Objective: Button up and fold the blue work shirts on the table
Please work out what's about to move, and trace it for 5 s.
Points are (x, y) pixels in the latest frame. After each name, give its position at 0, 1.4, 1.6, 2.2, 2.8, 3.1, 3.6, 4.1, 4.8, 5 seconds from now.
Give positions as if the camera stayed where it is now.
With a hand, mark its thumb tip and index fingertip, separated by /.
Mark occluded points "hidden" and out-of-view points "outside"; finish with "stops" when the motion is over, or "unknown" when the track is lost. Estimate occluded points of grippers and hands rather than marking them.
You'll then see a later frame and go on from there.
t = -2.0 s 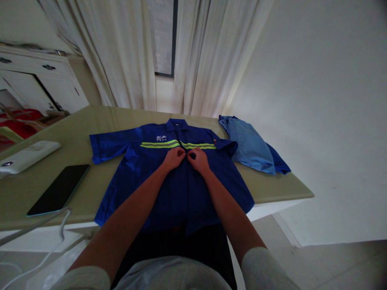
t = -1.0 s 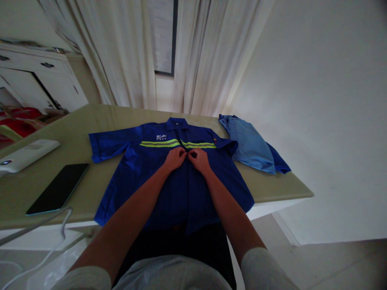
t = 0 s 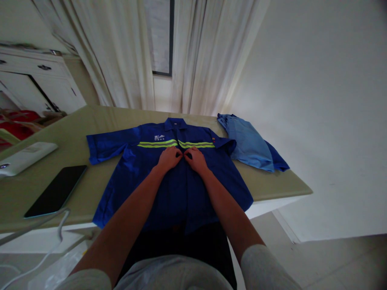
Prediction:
dark blue work shirt with yellow reflective stripes: (180, 167) (180, 167) (181, 167) (181, 167) (180, 167) (181, 167) (178, 162) (177, 160) (178, 157) (178, 155)
left hand: (181, 155)/(181, 156) (183, 154)/(183, 156) (182, 154)/(184, 155) (184, 153)/(185, 155) (186, 154)/(185, 155) (185, 154)/(184, 153) (183, 148)/(185, 146) (181, 148)/(184, 144) (188, 160)/(188, 159) (187, 156)/(186, 155)
right hand: (185, 156)/(183, 155) (188, 152)/(187, 153) (187, 152)/(187, 152) (188, 150)/(188, 152) (188, 150)/(188, 152) (187, 151)/(186, 153) (186, 158)/(186, 152) (199, 155)/(193, 151) (193, 156)/(194, 155) (193, 156)/(191, 154)

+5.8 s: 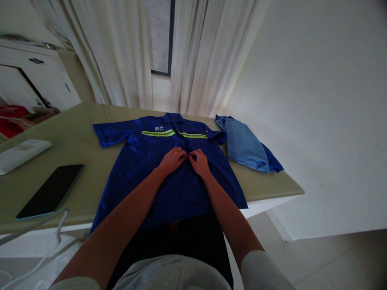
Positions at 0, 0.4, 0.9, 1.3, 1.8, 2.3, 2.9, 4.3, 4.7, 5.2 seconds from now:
left hand: (184, 158)/(186, 158) (184, 157)/(186, 158) (184, 157)/(186, 158) (184, 157)/(186, 159) (184, 157)/(186, 157) (183, 157)/(186, 157) (183, 156)/(184, 151) (180, 150)/(184, 143) (178, 147)/(179, 148) (183, 159)/(184, 159)
right hand: (189, 156)/(188, 155) (188, 157)/(187, 155) (188, 157)/(186, 157) (187, 158)/(186, 158) (189, 156)/(187, 158) (188, 157)/(186, 157) (186, 157)/(187, 157) (188, 171)/(191, 173) (189, 168)/(190, 168) (193, 165)/(192, 166)

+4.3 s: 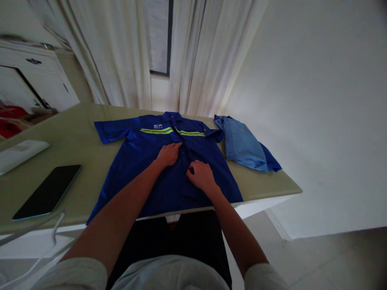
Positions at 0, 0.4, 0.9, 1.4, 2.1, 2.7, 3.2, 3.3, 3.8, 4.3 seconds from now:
left hand: (179, 150)/(182, 143) (176, 147)/(178, 148) (181, 159)/(182, 159) (185, 167)/(185, 169) (186, 166)/(186, 167) (184, 167)/(186, 166) stops
right hand: (186, 171)/(189, 173) (187, 168)/(188, 168) (191, 165)/(191, 166) (188, 168)/(189, 167) (191, 165)/(188, 169) (188, 168)/(186, 167) stops

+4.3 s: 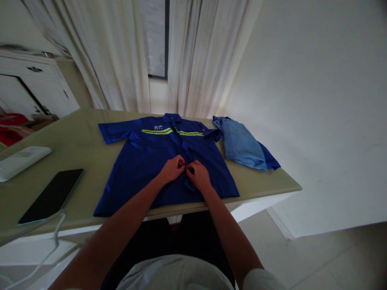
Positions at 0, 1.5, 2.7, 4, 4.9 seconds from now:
dark blue work shirt with yellow reflective stripes: (172, 152) (172, 152) (173, 153) (173, 165) (169, 166)
left hand: (183, 167)/(184, 165) (183, 168)/(184, 169) (182, 161)/(179, 166) (182, 153)/(180, 146) (177, 145)/(176, 139)
right hand: (187, 169)/(186, 169) (188, 168)/(182, 168) (196, 187)/(188, 181) (215, 149)/(215, 139) (179, 129)/(181, 125)

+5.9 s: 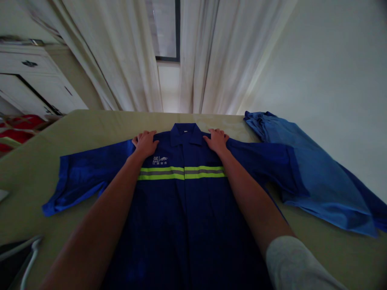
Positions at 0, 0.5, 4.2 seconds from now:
dark blue work shirt with yellow reflective stripes: (184, 201) (185, 208) (180, 219)
left hand: (157, 140)/(156, 132) (149, 138)/(150, 136) (78, 139)/(72, 142)
right hand: (204, 135)/(208, 132) (219, 146)/(217, 144) (170, 187)/(172, 168)

